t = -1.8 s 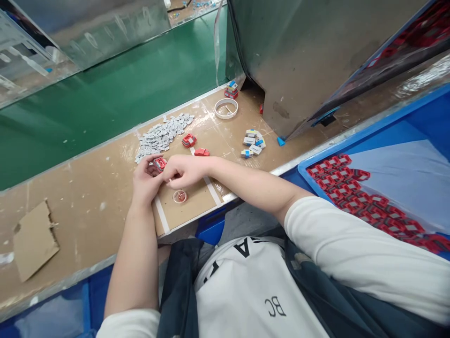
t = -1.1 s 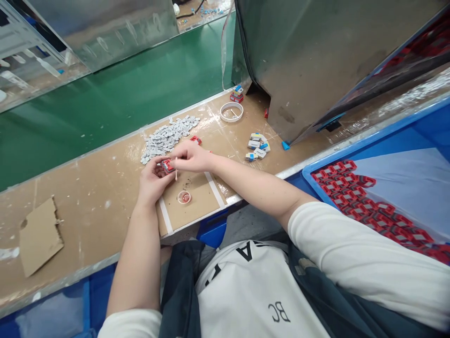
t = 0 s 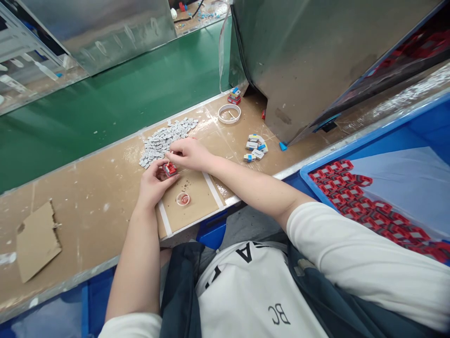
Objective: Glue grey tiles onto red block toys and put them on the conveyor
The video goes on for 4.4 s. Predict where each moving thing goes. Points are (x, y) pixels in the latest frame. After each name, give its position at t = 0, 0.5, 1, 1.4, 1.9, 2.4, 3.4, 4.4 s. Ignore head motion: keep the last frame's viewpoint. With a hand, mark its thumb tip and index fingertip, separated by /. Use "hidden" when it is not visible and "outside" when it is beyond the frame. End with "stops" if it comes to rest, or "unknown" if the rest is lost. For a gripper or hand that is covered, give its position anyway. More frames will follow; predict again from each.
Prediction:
thin glue applicator stick: (169, 162) (171, 160) (170, 165) (169, 165) (176, 186) (172, 183) (167, 165) (169, 164)
right hand: (167, 153)/(181, 157) (171, 154)/(182, 157) (171, 159)/(181, 162) (167, 155)/(180, 160) (181, 187)/(188, 182) (176, 185)/(185, 180) (161, 155)/(181, 162) (170, 158)/(183, 161)

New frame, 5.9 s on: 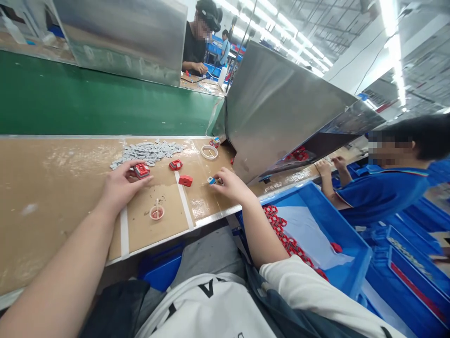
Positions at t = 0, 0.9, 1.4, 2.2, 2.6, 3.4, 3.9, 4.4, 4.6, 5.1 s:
red block toy: (141, 171) (142, 175) (145, 180) (135, 177) (139, 185) (141, 191) (141, 192) (142, 194) (142, 192) (139, 195)
white, yellow and blue toy top: (212, 180) (149, 166) (146, 174) (141, 168) (141, 175) (142, 182) (142, 183) stops
left hand: (155, 176)/(146, 164) (148, 177)/(144, 164) (147, 183)/(146, 165) (150, 177)/(140, 164) (147, 186)/(134, 175) (149, 195)/(137, 180) (149, 195)/(135, 180) (150, 198)/(135, 181) (151, 194)/(140, 181) (150, 195)/(134, 185)
right hand: (210, 186)/(212, 183) (148, 171)/(150, 172) (148, 179)/(152, 181) (145, 174)/(138, 165) (143, 191)/(145, 179) (144, 195)/(146, 186) (145, 196)/(144, 185) (145, 197)/(149, 185) (145, 196)/(150, 185) (142, 198)/(149, 188)

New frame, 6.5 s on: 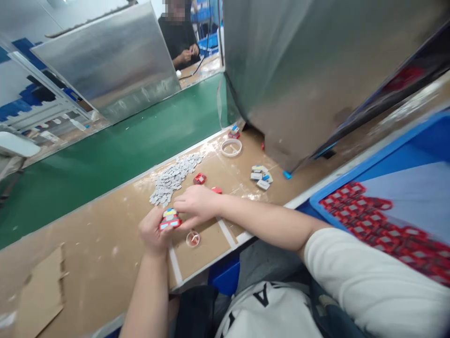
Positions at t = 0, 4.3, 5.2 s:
red block toy: (169, 223) (136, 242) (121, 251)
white, yellow and blue toy top: (169, 214) (122, 243) (104, 254)
left hand: (172, 227)/(169, 223) (178, 204)/(165, 192) (181, 202)/(173, 189)

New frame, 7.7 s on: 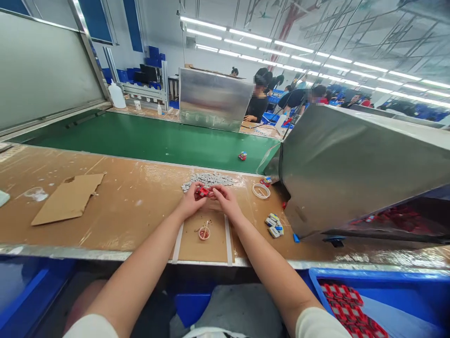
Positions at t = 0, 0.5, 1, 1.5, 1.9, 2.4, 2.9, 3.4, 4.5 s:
thin glue applicator stick: (206, 227) (205, 230) (210, 225) (215, 198) (214, 197) (207, 227) stops
small grey tile: hidden hidden hidden hidden hidden hidden (224, 184) (222, 183) (207, 193)
right hand: (211, 190)/(208, 189) (201, 226)/(214, 227) (205, 215)/(223, 218) (218, 190)/(230, 201) (216, 191)/(228, 202) (204, 220)/(220, 224) (223, 185)/(224, 189) (221, 185)/(222, 187) (210, 193)/(206, 194)

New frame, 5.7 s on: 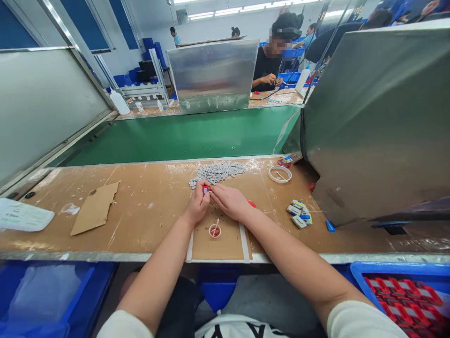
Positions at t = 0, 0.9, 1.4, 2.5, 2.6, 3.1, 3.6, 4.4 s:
thin glue applicator stick: (217, 225) (217, 225) (217, 225) (214, 226) (215, 226) (222, 190) stops
left hand: (207, 192)/(209, 186) (209, 194)/(209, 189) (211, 190)/(208, 187) (213, 192)/(211, 181) (214, 193)/(211, 182) (221, 202)/(215, 190) stops
right hand: (211, 194)/(214, 200) (211, 195)/(213, 200) (212, 191)/(216, 201) (215, 230)/(226, 230) (216, 228)/(227, 229) (226, 184)/(237, 193) (222, 186)/(233, 193) (222, 191)/(233, 197)

